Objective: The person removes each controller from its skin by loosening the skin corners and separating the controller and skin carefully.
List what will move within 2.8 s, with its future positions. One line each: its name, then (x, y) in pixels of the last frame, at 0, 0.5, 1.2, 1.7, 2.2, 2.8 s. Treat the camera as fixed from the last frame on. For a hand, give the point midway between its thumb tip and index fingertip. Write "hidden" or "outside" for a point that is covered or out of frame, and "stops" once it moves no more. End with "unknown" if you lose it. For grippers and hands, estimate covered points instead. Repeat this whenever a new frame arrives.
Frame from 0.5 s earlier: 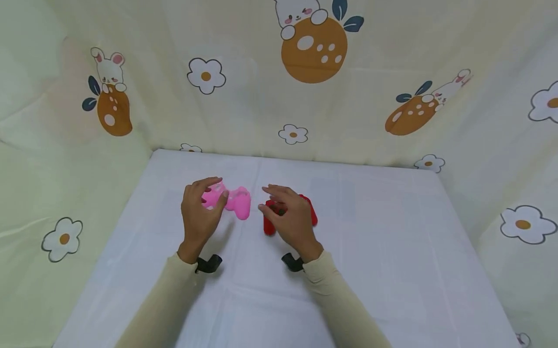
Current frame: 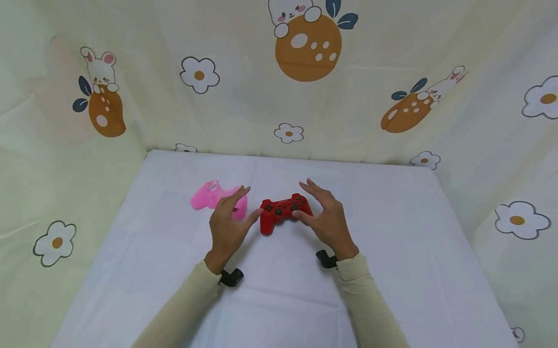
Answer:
red game controller: (284, 210) (285, 208) (286, 209) (292, 200) (302, 202) (303, 205)
left hand: (265, 198) (283, 207) (283, 208) (289, 198) (300, 198) (301, 201)
right hand: (305, 198) (304, 207) (306, 208) (313, 202) (321, 203) (323, 205)

